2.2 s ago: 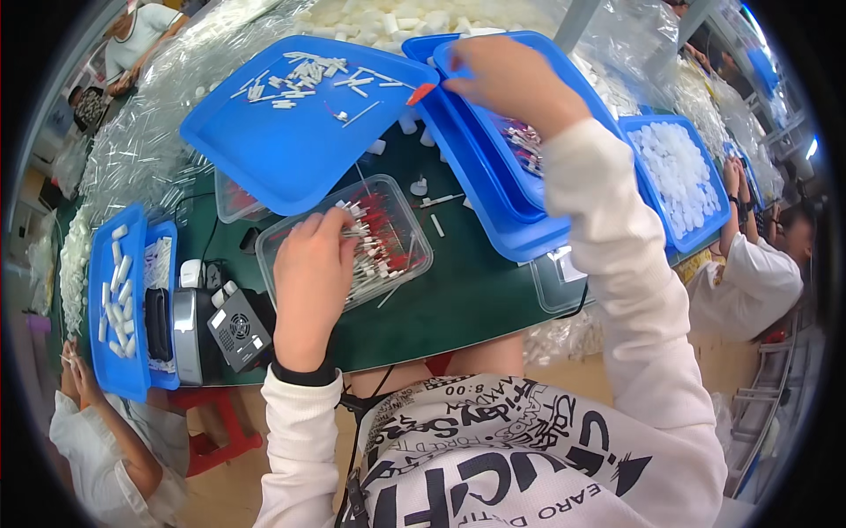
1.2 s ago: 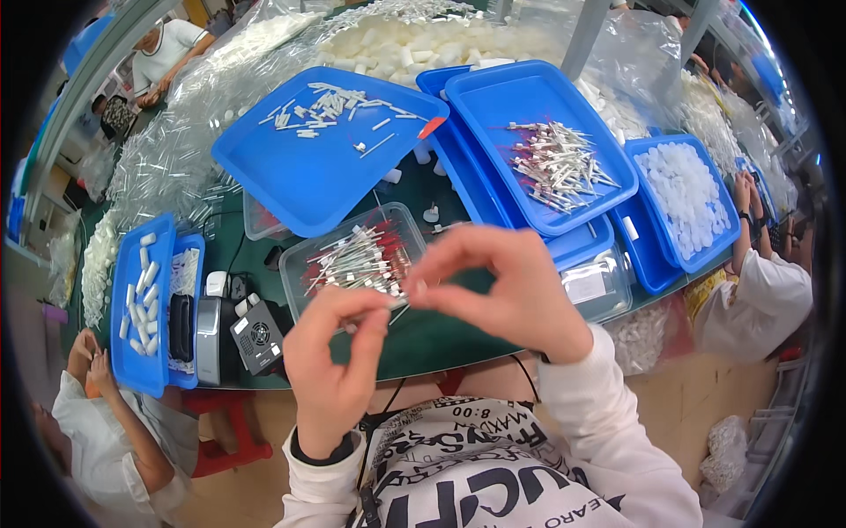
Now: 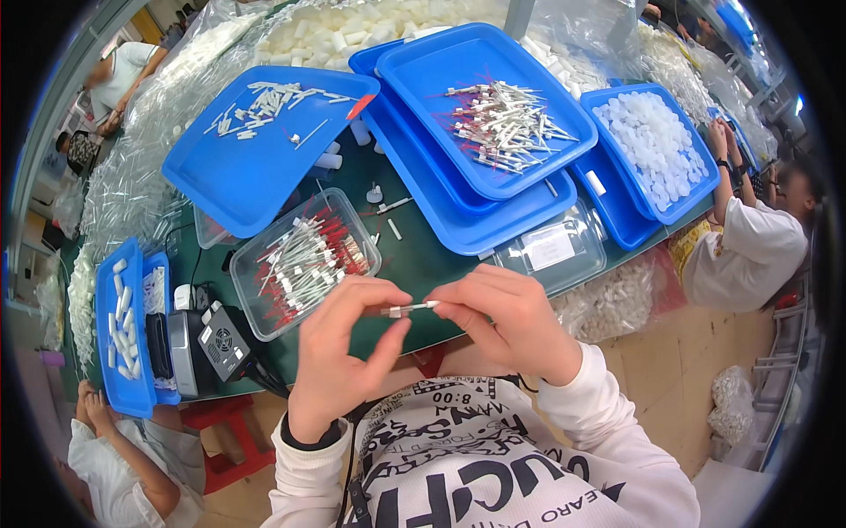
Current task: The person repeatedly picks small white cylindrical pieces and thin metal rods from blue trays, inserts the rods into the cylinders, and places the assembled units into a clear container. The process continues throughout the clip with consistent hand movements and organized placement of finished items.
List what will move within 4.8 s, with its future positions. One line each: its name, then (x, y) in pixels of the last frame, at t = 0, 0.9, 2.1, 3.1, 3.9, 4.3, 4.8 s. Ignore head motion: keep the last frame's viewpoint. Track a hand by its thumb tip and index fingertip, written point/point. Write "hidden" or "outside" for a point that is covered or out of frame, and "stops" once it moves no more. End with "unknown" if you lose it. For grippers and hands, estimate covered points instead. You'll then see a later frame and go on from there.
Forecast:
thin rod with white collar and red wire: (404, 309) (416, 334) (480, 114) hidden hidden hidden hidden
thin rod with white collar and red wire: hidden hidden hidden hidden (283, 261) (332, 297) (368, 295)
small white tube: (431, 304) (424, 333) hidden hidden hidden hidden hidden
small white tube: hidden hidden hidden hidden (397, 253) (390, 293) (393, 293)
left hand: (401, 320)/(404, 302) (411, 341)/(401, 327) (305, 266)/(297, 246) (313, 248)/(310, 242) (277, 263)/(267, 253) (316, 302)/(296, 287) (370, 304)/(348, 280)
right hand: (442, 311)/(443, 301) (429, 334)/(436, 323) (488, 119)/(498, 118) (316, 102)/(313, 100) (399, 262)/(401, 250) (398, 298)/(385, 283) (407, 299)/(400, 280)

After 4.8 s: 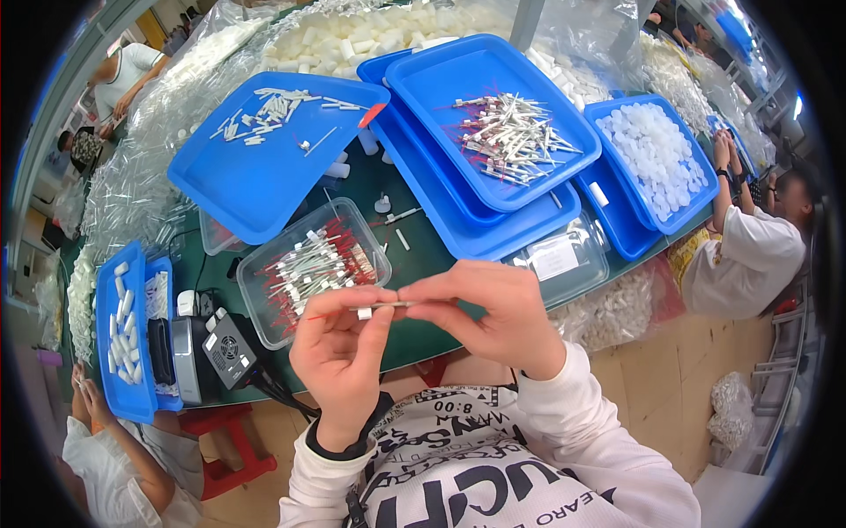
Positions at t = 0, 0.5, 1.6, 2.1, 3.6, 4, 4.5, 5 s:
thin rod with white collar and red wire: (381, 306) (405, 321) (408, 337) (410, 342) hidden hidden hidden hidden
thin rod with white collar and red wire: hidden hidden hidden hidden hidden (287, 257) (404, 311) (432, 320)
small white tube: (406, 304) (427, 315) (423, 329) (420, 338) hidden hidden hidden hidden
small white tube: hidden hidden hidden hidden hidden (338, 99) (415, 306) hidden
left hand: (383, 314)/(361, 290) (397, 328)/(393, 313) (391, 339)/(399, 324) (398, 346)/(403, 330) (322, 254)/(319, 247) (281, 269)/(293, 260) (383, 326)/(393, 308) (404, 331)/(418, 309)
right hand: (419, 309)/(412, 291) (429, 326)/(432, 303) (438, 330)/(441, 323) (430, 347)/(437, 330) (335, 109)/(329, 107) (345, 103)/(337, 91) (426, 313)/(409, 290) (459, 321)/(449, 310)

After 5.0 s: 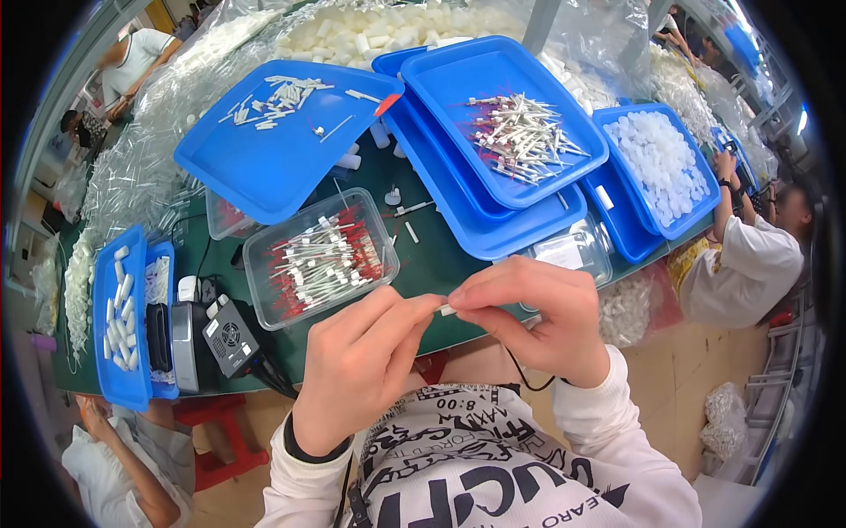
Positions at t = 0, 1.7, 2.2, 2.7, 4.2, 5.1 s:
thin rod with white collar and red wire: (447, 309) (460, 321) (456, 338) (451, 330) hidden hidden
thin rod with white collar and red wire: hidden hidden hidden hidden (294, 237) (380, 275)
small white tube: hidden (477, 316) (471, 333) (467, 325) hidden hidden
small white tube: hidden hidden hidden hidden (342, 113) (409, 307)
left hand: (417, 320)/(433, 298) (440, 333)/(447, 310) (437, 341)/(444, 326) (428, 336)/(434, 321) (280, 243)/(282, 242) (323, 255)/(339, 225)
right hand: (473, 311)/(466, 298) (487, 315)/(492, 303) (481, 333)/(488, 324) (486, 332)/(488, 314) (354, 105)/(351, 100) (421, 313)/(422, 263)

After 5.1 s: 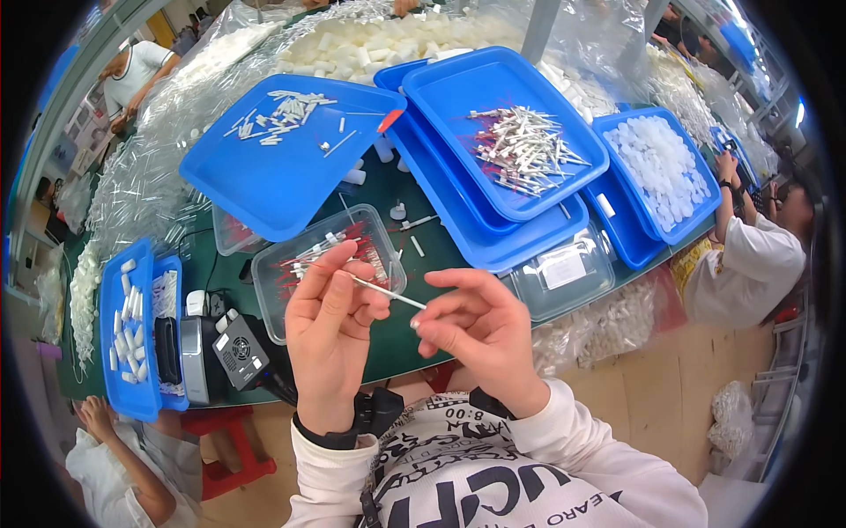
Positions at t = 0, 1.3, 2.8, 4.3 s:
thin rod with white collar and red wire: (386, 292) (424, 288) (445, 337) hidden
small white tube: (415, 322) (465, 294) (456, 335) hidden
left hand: (330, 274)/(345, 244) (377, 286)/(385, 272) (436, 339)/(439, 329) (335, 287)/(335, 280)
right hand: (427, 328)/(427, 279) (474, 301)/(478, 277) (466, 334)/(471, 326) (419, 82)/(424, 76)

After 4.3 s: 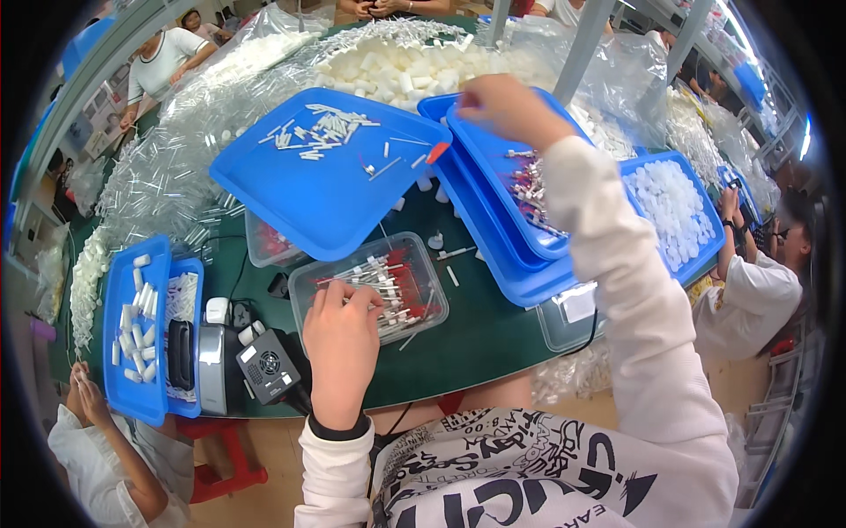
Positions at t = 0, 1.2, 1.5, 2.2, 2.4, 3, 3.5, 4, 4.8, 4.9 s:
thin rod with white collar and red wire: hidden (436, 339) (471, 347) (469, 346) (472, 351) (474, 359) (456, 329) hidden hidden hidden
small white tube: hidden (494, 328) (499, 336) (487, 343) (484, 349) (482, 358) (469, 326) hidden hidden hidden
left hand: (372, 309)/(372, 301) (404, 347)/(376, 336) (455, 357)/(443, 349) (447, 352)/(446, 347) (452, 357)/(453, 349) (466, 362)/(464, 352) (445, 343)/(439, 312) (376, 319)/(376, 309) (342, 305)/(340, 300) (342, 302)/(342, 296)
right hand: (465, 116)/(469, 110) (489, 339)/(483, 322) (496, 347)/(503, 331) (498, 347)/(504, 340) (494, 353)/(503, 344) (491, 359)/(499, 353) (487, 330)/(494, 323) (557, 161)/(570, 152) (333, 169)/(333, 162) (342, 172)/(344, 161)

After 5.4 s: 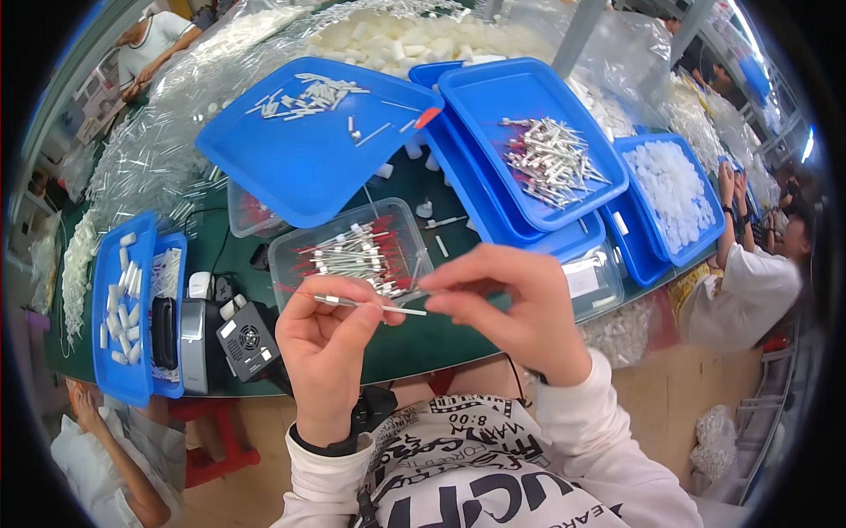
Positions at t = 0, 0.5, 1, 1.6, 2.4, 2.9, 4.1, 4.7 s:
thin rod with white collar and red wire: (371, 306) (428, 313) (451, 313) (469, 338) (466, 348) (466, 283) hidden hidden
thin rod with white collar and red wire: hidden hidden hidden hidden hidden hidden (310, 267) (341, 316)
small white tube: hidden (478, 321) (489, 311) (486, 336) (478, 344) (479, 281) hidden hidden
left hand: (368, 307)/(361, 292) (428, 315)/(417, 299) (461, 318)/(452, 282) (467, 343)/(457, 331) (459, 349)/(459, 336) (430, 316)/(418, 279) (311, 269)/(319, 272) (344, 315)/(330, 275)
right hand: (441, 300)/(428, 277) (488, 325)/(480, 308) (491, 312)/(485, 294) (506, 335)/(497, 318) (488, 349)/(485, 329) (495, 286)/(497, 283) (316, 119)/(312, 112) (382, 179)/(376, 169)

